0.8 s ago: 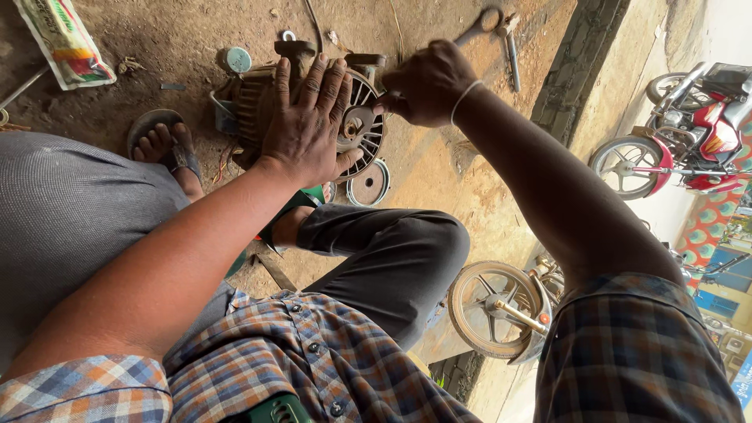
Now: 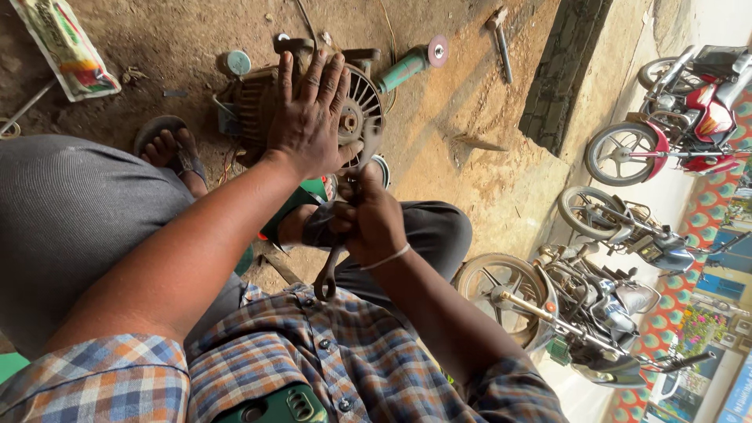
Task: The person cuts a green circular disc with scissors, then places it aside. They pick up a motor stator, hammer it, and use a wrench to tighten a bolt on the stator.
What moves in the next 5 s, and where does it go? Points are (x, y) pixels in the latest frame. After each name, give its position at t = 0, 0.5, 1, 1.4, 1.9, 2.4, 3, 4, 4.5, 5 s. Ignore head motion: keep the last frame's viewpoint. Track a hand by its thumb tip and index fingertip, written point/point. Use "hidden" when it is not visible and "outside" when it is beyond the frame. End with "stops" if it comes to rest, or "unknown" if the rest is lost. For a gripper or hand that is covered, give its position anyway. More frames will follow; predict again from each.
large steel combination wrench: (349, 211) (444, 91) (408, 66) (420, 74) (318, 205) (447, 103) (413, 61) (328, 204) (384, 176) (450, 85)
left hand: (348, 130)/(342, 66) (362, 150)/(346, 75) (361, 150)/(345, 74) (361, 150)/(345, 74) (341, 116)/(341, 64) (360, 148)/(346, 73) (360, 150)/(345, 72) (337, 117)/(341, 69) (360, 153)/(346, 77) (361, 153)/(348, 77)
right hand: (369, 165)/(347, 176) (395, 110)/(413, 113) (375, 100)/(390, 93) (379, 108)/(403, 100) (338, 161)/(320, 179) (399, 114)/(417, 117) (375, 98)/(387, 86) (342, 167)/(323, 178) (399, 151)/(384, 142) (400, 103)/(420, 104)

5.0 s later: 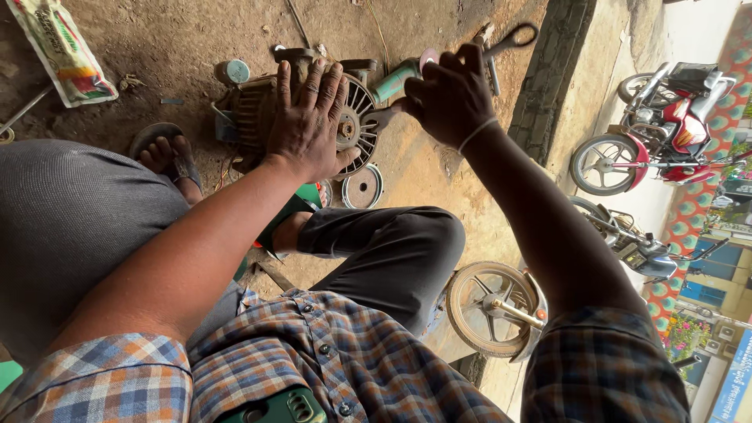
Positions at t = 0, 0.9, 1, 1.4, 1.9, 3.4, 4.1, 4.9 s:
large steel combination wrench: (447, 80) (404, 64) (404, 61) (411, 104) (313, 191) (386, 74) (407, 121) (393, 139)
left hand: (356, 150)/(342, 72) (357, 151)/(339, 70) (356, 153)/(340, 73) (354, 149)/(339, 70) (358, 145)/(337, 64) (345, 146)/(320, 59) (351, 218)/(367, 200) (329, 183)/(323, 175)
right hand: (395, 99)/(415, 100) (370, 101)/(379, 85) (390, 90)/(402, 65) (400, 111)/(425, 96) (318, 177)/(297, 197) (434, 15)/(431, 6) (410, 134)/(430, 133) (400, 148)/(419, 164)

